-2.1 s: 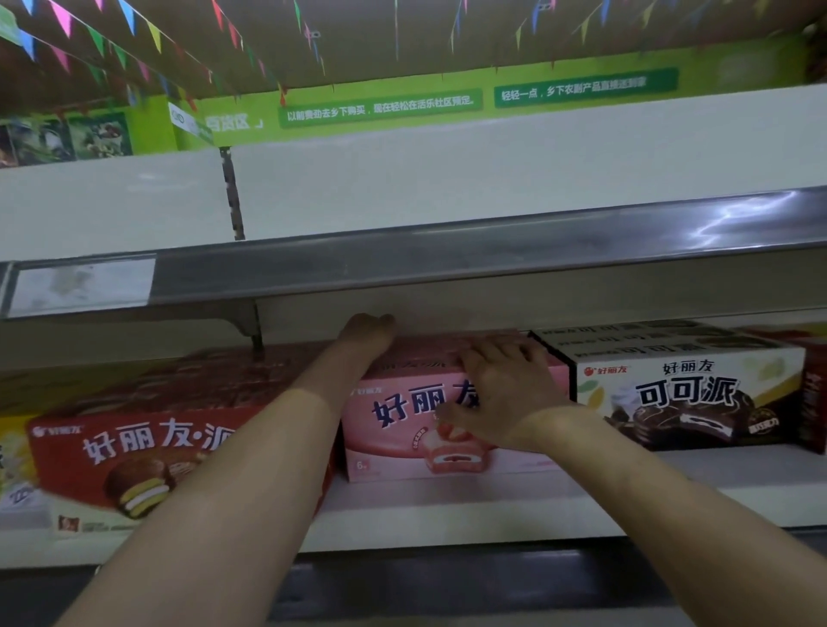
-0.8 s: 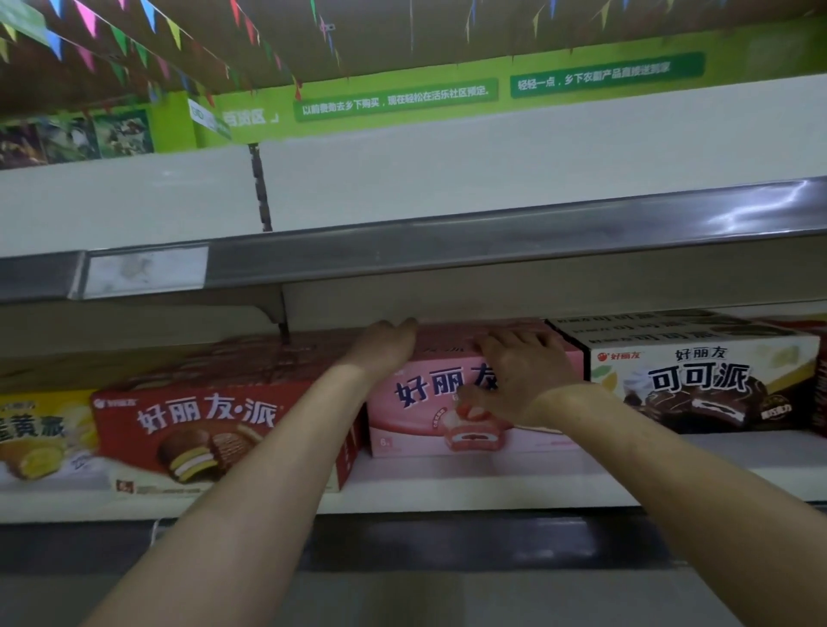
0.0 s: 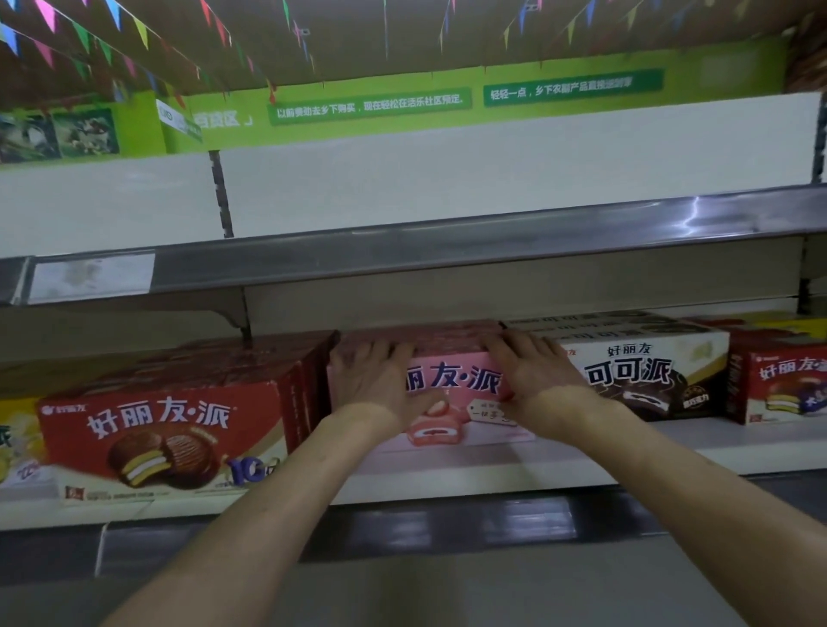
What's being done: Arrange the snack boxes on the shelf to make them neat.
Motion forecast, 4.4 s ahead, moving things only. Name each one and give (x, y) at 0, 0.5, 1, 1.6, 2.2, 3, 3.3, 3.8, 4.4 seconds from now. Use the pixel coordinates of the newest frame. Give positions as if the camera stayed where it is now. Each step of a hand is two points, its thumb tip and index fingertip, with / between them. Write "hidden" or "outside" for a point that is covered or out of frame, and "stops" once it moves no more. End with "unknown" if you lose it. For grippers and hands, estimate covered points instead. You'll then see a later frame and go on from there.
pink strawberry pie box: (442, 397) (435, 399) (425, 401) (434, 398) stops
red chocolate pie box: (168, 442) (168, 442) (168, 442) (183, 443) (192, 439) (211, 436) (223, 436) (211, 436) (201, 439)
left hand: (443, 386)/(410, 339) (434, 408)/(397, 321) (385, 415)/(367, 329) (146, 430)/(88, 344) (81, 377)/(89, 374) (113, 326)/(130, 332) (161, 337)/(169, 356) (129, 425)/(131, 360) (144, 516)/(162, 386)
right hand: (497, 396)/(480, 327) (499, 394)/(470, 322) (436, 419)/(419, 331) (207, 433)/(235, 344) (197, 410)/(239, 352) (138, 392)/(216, 364) (149, 404)/(218, 363) (216, 403)/(248, 354) (232, 444)/(242, 363)

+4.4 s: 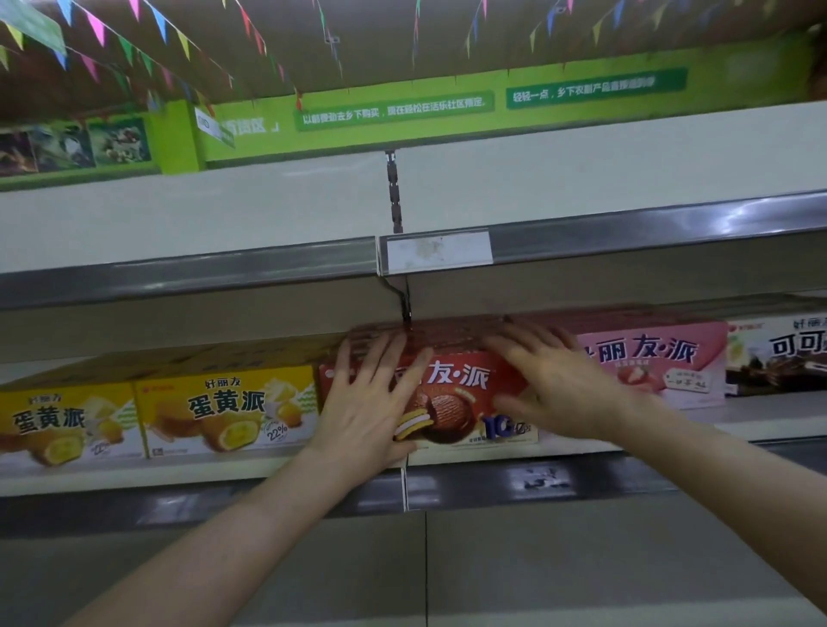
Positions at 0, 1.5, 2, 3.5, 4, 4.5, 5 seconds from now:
red chocolate pie box: (429, 405) (433, 402) (448, 402) stops
yellow egg-yolk pie box: (226, 412) (226, 412) (241, 412) (255, 411) (247, 410) (238, 411) (236, 413)
left hand: (412, 467)/(414, 355) (448, 416)/(406, 350) (272, 401)/(231, 344) (193, 317)/(207, 328) (168, 313)/(185, 340) (228, 359)/(229, 369) (251, 346)/(257, 351)
right hand: (495, 402)/(485, 334) (433, 331)/(443, 337) (298, 351)/(308, 340) (224, 393)/(249, 348) (228, 392)/(250, 349) (233, 397)/(257, 349) (231, 402)/(265, 354)

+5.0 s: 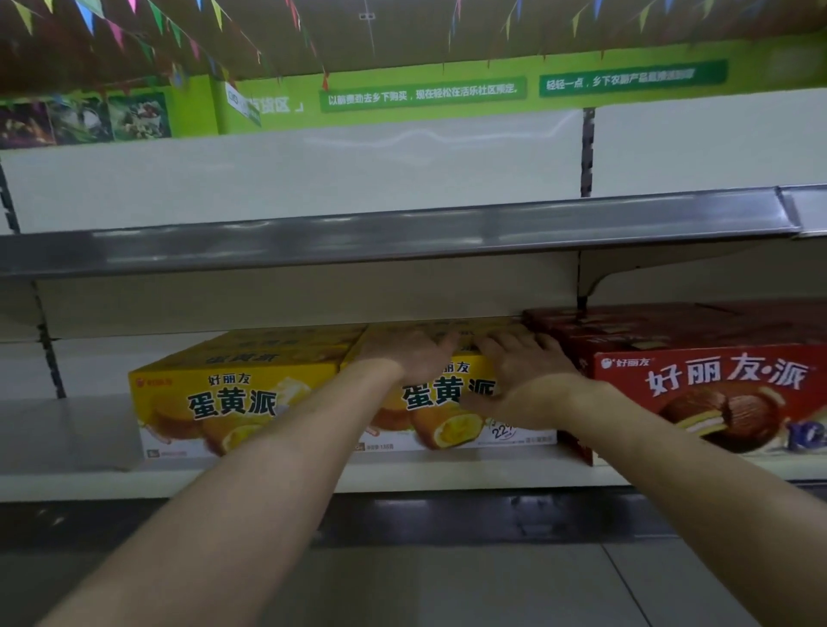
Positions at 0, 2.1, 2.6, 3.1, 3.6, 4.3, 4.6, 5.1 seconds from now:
yellow egg-yolk pie box: (448, 405) (392, 402) (392, 402) (419, 405) (441, 400) (445, 403) (448, 399) (440, 399)
yellow egg-yolk pie box: (236, 412) (210, 411) (204, 410) (174, 415) (184, 423) (199, 428) (159, 445) (139, 487)
left hand: (459, 327)/(437, 334) (194, 311)/(230, 343) (218, 307)/(222, 322) (313, 416)/(316, 339) (376, 424)/(383, 339) (316, 434)/(334, 337) (386, 420)/(393, 344) (543, 474)/(553, 422)
right hand: (455, 392)/(469, 337) (218, 383)/(271, 337) (225, 395)/(270, 340) (350, 405)/(354, 335) (456, 412)/(446, 335) (470, 420)/(446, 361) (474, 429)/(460, 380) (574, 492)/(585, 466)

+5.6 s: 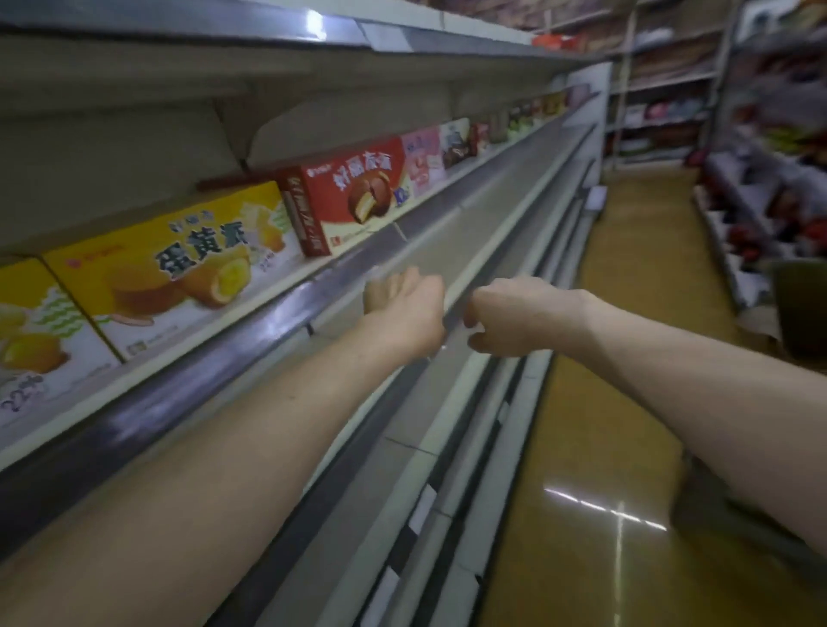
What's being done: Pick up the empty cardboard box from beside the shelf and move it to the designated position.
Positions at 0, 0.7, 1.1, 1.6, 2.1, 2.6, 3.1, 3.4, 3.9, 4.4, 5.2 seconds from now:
empty cardboard milk box: hidden outside outside outside outside outside outside outside outside (778, 446) outside
left hand: (439, 324)/(432, 288) outside/(820, 421) outside outside outside outside outside (823, 391)/(823, 395) (795, 371)/(799, 368) (762, 434)/(747, 431) outside
right hand: (470, 335)/(471, 325) outside outside outside outside outside outside outside outside (826, 412)/(807, 408) outside

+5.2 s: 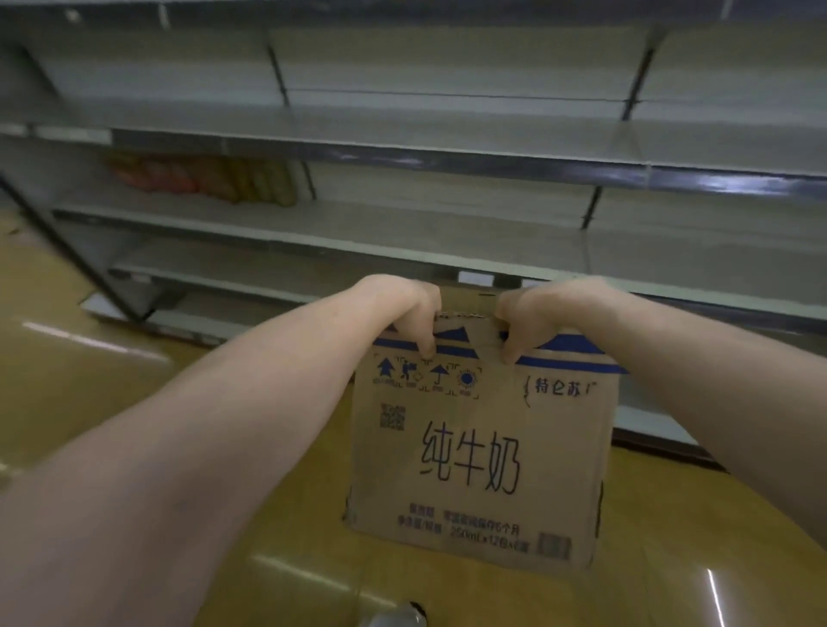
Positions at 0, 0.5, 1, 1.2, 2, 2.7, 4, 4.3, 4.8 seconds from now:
empty cardboard milk box: (481, 414) (269, 436) (41, 433) outside outside outside outside outside outside
left hand: (435, 355)/(428, 336) (201, 394)/(199, 377) outside outside outside outside outside outside outside
right hand: (502, 362)/(501, 344) (275, 363)/(271, 353) (54, 365)/(46, 361) outside outside outside outside outside outside

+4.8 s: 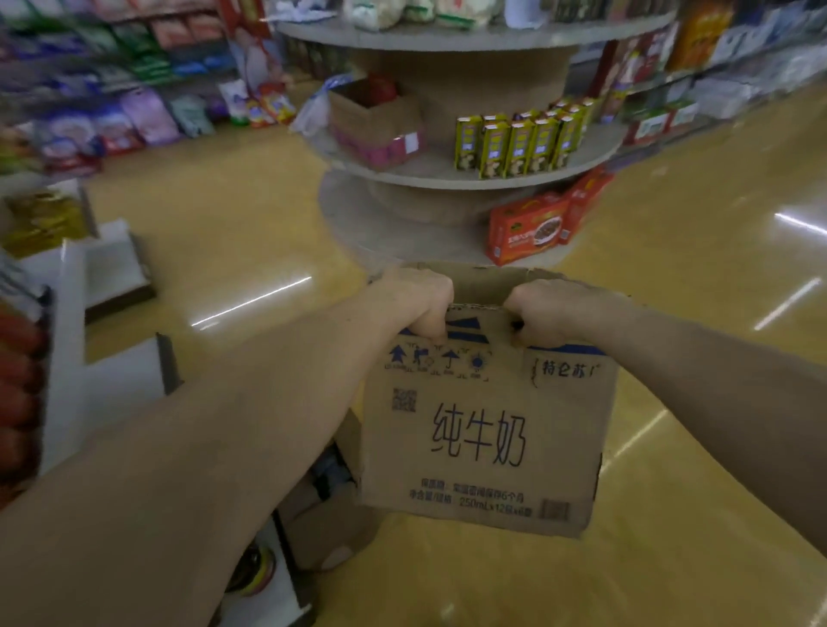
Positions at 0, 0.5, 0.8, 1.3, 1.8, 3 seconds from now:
empty cardboard milk box: (483, 401) (439, 335) (396, 312) (333, 310) (295, 358) (289, 416)
left hand: (448, 340)/(429, 326) (396, 299)/(379, 295) (351, 287)/(337, 283) (303, 322)/(300, 326) (277, 399)/(277, 401) (297, 512)/(297, 507)
right hand: (511, 337)/(514, 338) (448, 279)/(450, 284) (394, 267)/(398, 270) (340, 308)/(341, 306) (312, 381)/(315, 377) (339, 479)/(340, 479)

